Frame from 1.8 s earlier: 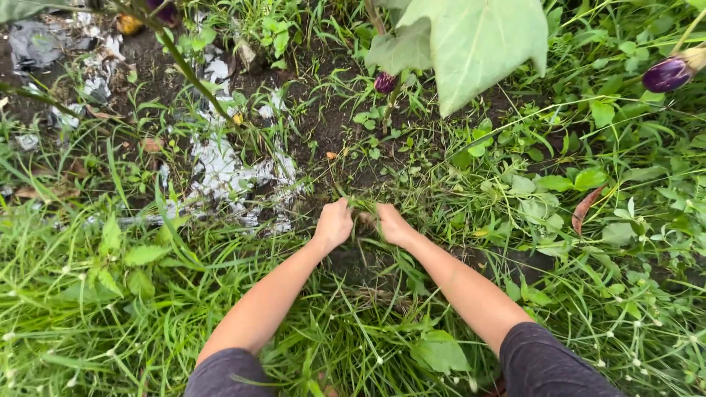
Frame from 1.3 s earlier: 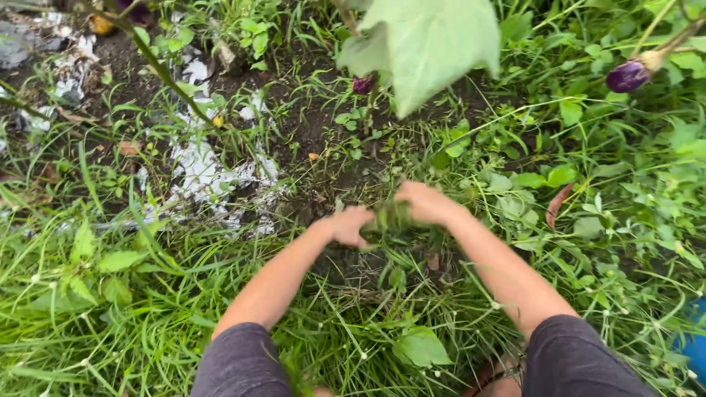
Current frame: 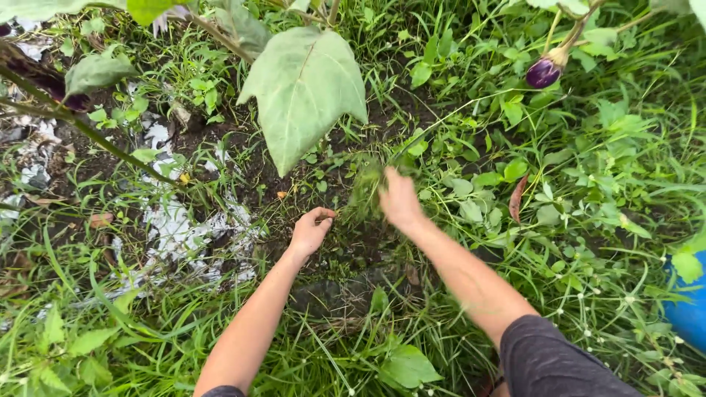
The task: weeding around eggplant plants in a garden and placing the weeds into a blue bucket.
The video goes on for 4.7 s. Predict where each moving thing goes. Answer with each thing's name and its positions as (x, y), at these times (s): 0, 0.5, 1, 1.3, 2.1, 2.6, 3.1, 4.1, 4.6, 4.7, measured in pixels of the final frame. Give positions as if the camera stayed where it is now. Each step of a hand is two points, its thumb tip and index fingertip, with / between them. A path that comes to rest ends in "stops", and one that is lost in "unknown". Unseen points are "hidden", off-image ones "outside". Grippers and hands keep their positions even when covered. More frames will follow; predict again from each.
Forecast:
bunch of grass and leafy weeds: (366, 193) (409, 188) (454, 209) (489, 197) (458, 166) (465, 171) (475, 166) outside outside outside
left hand: (331, 218)/(334, 212) (355, 213)/(358, 206) (408, 176)/(414, 165) (452, 178)/(460, 170) (427, 168)/(425, 163) (432, 180)/(431, 175) (442, 169)/(442, 164) outside outside outside
right hand: (380, 188)/(381, 175) (424, 208)/(423, 191) (481, 234)/(486, 228) (505, 215)/(514, 201) (449, 164)/(448, 164) (455, 172)/(451, 172) (487, 167)/(484, 159) outside unknown

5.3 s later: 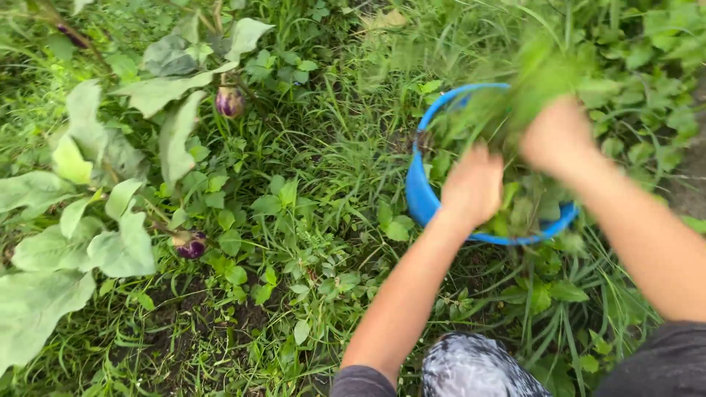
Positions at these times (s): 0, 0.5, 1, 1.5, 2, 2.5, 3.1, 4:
bunch of grass and leafy weeds: (518, 116) (477, 173) (418, 151) hidden hidden hidden hidden hidden
bunch of broadleaf weeds with roots: hidden hidden hidden hidden (279, 208) (284, 207) (239, 235) (233, 252)
left hand: (487, 178)/(488, 163) (437, 205)/(438, 195) (277, 268)/(280, 256) (245, 318)/(247, 308) (253, 312)/(253, 302) (243, 317)/(243, 307) (224, 335)/(223, 326) (214, 340)/(217, 331)
right hand: (528, 130)/(538, 104) (455, 185)/(455, 167) (280, 236)/(293, 220) (264, 239)/(258, 226) (269, 229)/(272, 228) (247, 246)/(251, 245) (204, 268)/(197, 264) (210, 298)/(206, 298)

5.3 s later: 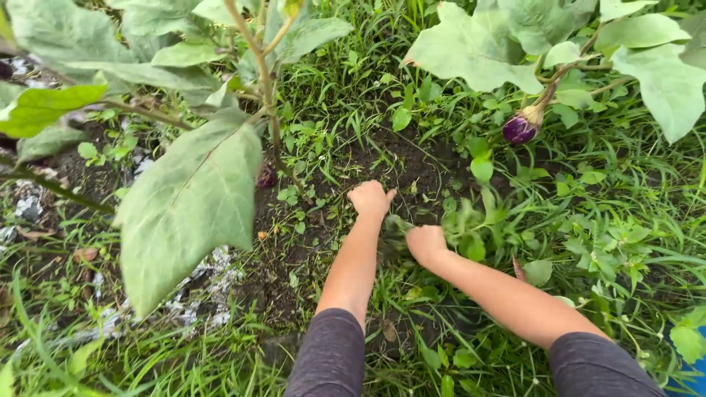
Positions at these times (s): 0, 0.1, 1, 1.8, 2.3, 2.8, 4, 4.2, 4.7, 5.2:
bunch of broadleaf weeds with roots: (447, 229) (448, 233) (403, 207) (405, 202) (383, 201) (371, 199) (397, 225) (384, 209) (389, 218) (378, 212)
left hand: (393, 190)/(372, 191) (394, 196)/(377, 200) (356, 177)/(338, 181) (371, 179)/(366, 185) (358, 187)/(356, 194) (352, 197)/(353, 199) (353, 212)/(354, 217) (349, 202)/(350, 206) (354, 216)/(339, 197) (340, 209)/(338, 206)
right hand: (413, 239)/(414, 235) (419, 241)/(418, 237) (394, 183)/(405, 181) (396, 187)/(404, 180) (367, 186)/(370, 191) (361, 182)/(365, 175) (377, 213)/(388, 205) (374, 197)/(384, 192) (360, 211)/(375, 201) (366, 207)/(369, 198)

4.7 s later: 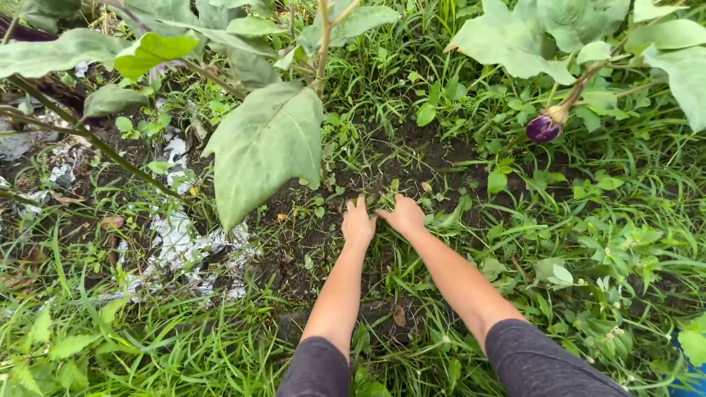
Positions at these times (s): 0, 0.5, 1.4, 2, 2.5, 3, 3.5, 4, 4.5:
bunch of broadleaf weeds with roots: (408, 221) (397, 215) (397, 238) (400, 235) (456, 233) (425, 241) (420, 240) (416, 234) (428, 241)
left hand: (373, 217)/(360, 198) (360, 209)/(358, 206) (361, 245)/(353, 246) (389, 233)/(386, 234) (358, 230)/(357, 209) (356, 222)/(355, 218) (373, 228)/(372, 229) (399, 209)/(399, 209) (400, 202)/(398, 196)
right hand: (380, 212)/(395, 204) (385, 209)/(388, 201) (382, 234)/(377, 227) (391, 223)/(390, 230) (432, 210)/(437, 208) (384, 228)/(407, 228) (403, 228)/(410, 225) (401, 213)/(399, 213) (410, 219)/(399, 221)

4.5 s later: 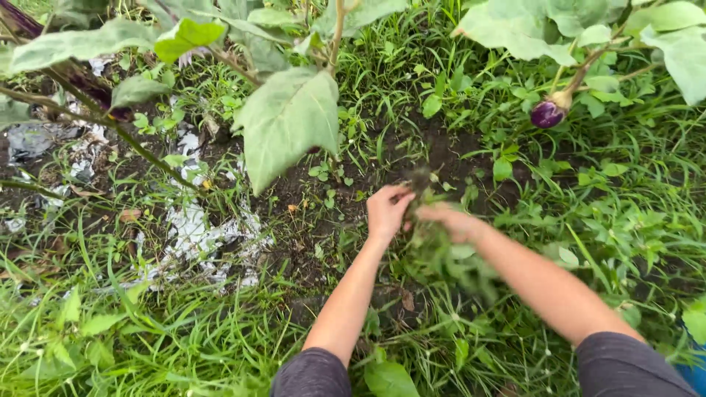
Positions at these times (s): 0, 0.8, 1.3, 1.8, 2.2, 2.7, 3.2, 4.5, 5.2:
bunch of broadleaf weeds with roots: (436, 232) (394, 235) (392, 233) (399, 230) (431, 195) (434, 208) (555, 208) (533, 262) (504, 222)
left hand: (409, 192)/(407, 187) (345, 184)/(342, 171) (343, 177)/(343, 172) (373, 197)/(369, 199) (392, 181)/(377, 149) (421, 196)/(424, 198) (445, 221)/(450, 212) (446, 263)/(436, 259) (435, 265)/(423, 256)
right hand: (418, 209)/(407, 211) (371, 221)/(373, 221) (370, 220)/(372, 221) (386, 205)/(384, 209) (415, 181)/(433, 174) (422, 184)/(423, 184) (531, 198)/(539, 188) (480, 281)/(498, 257) (486, 217)/(491, 208)

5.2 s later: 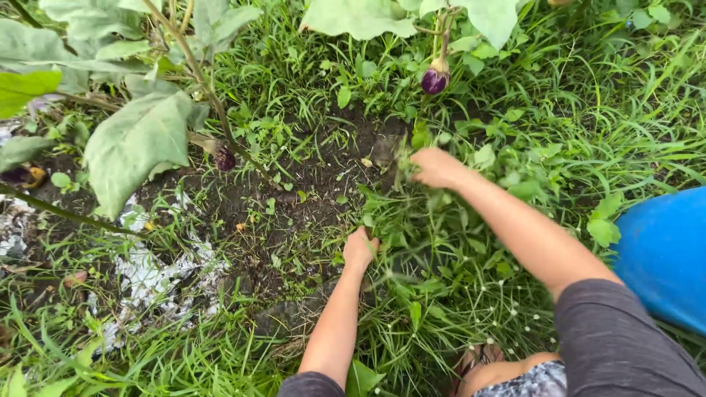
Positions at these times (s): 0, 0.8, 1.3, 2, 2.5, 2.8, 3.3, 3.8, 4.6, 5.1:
bunch of broadleaf weeds with roots: (425, 182) (401, 199) (447, 151) (489, 210) (493, 216) (478, 225) (489, 175) outside outside outside
left hand: (378, 240)/(366, 234) (381, 234)/(376, 234) (395, 212)/(390, 215) (428, 226)/(422, 222) (421, 218)/(418, 214) (415, 218)/(414, 215) (463, 202)/(468, 184) outside (675, 269)/(697, 250) (413, 182)/(413, 172)
right hand: (407, 182)/(411, 172) (402, 198)/(408, 197) (444, 139)/(441, 138) (474, 213)/(476, 208) (463, 226)/(469, 221) (458, 235)/(469, 231) (470, 192)/(475, 179) outside outside (541, 211)/(545, 187)

